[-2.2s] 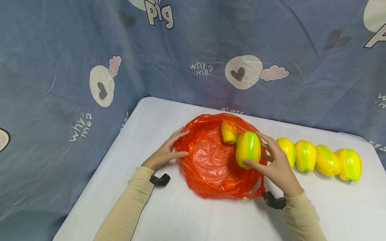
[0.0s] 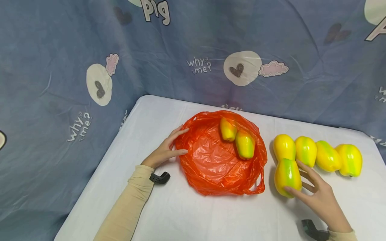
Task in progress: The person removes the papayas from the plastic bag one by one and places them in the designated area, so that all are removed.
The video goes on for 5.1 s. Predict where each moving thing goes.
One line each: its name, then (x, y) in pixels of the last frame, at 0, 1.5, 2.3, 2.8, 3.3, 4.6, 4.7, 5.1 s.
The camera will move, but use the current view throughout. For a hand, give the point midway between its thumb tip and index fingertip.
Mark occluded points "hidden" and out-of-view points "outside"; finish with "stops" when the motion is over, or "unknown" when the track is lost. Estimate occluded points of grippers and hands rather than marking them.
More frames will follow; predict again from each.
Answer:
yellow-green papaya: (288, 177) (292, 181) (293, 181) (295, 181) (293, 180) (293, 181) (287, 182) (287, 182)
right hand: (284, 172) (286, 176) (287, 176) (288, 177) (286, 176) (292, 175) (294, 174) (300, 168)

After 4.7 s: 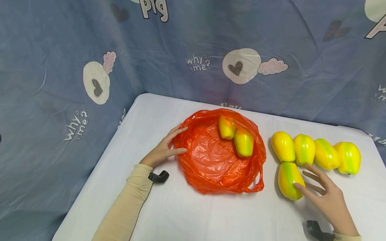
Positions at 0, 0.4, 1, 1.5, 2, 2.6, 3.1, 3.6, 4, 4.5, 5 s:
right hand: (293, 172) (299, 166) (278, 156) (249, 146) (235, 140) (233, 138) (233, 136) (231, 137) (229, 138) (231, 138) (238, 138)

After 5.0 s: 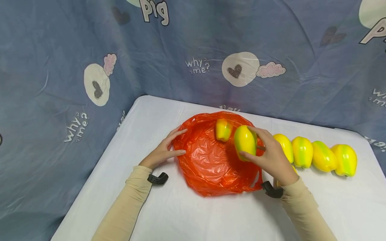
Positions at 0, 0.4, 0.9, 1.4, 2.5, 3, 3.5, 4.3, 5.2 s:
yellow-green papaya: (245, 143) (253, 144) (262, 148) (273, 153) (304, 163) (315, 166) (320, 172) (317, 179) (314, 185)
right hand: (237, 140) (246, 142) (256, 147) (267, 152) (298, 161) (310, 162) (314, 168) (308, 176) (303, 177)

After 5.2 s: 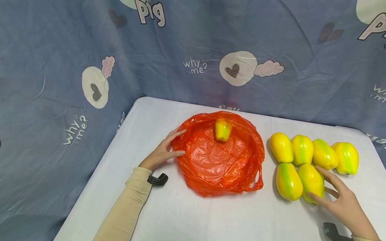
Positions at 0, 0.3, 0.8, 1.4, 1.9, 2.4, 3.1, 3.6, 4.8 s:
right hand: (304, 176) (305, 175) (309, 169) (291, 158) (267, 147) (244, 139) (222, 133) (217, 127) (215, 125)

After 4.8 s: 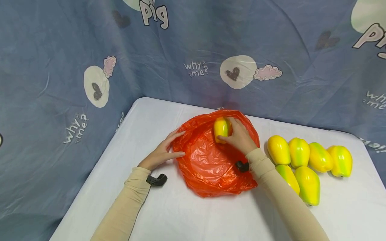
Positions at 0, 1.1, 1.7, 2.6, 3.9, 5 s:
yellow-green papaya: (222, 130) (219, 135) (223, 137) (250, 141) (309, 153) (331, 171)
right hand: (215, 126) (211, 133) (216, 136) (248, 141) (308, 154) (330, 169)

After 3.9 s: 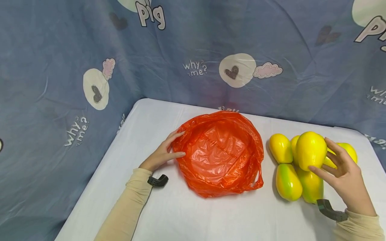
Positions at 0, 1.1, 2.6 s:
yellow-green papaya: (311, 151) (335, 169) (333, 190)
right hand: (310, 152) (333, 167) (325, 180)

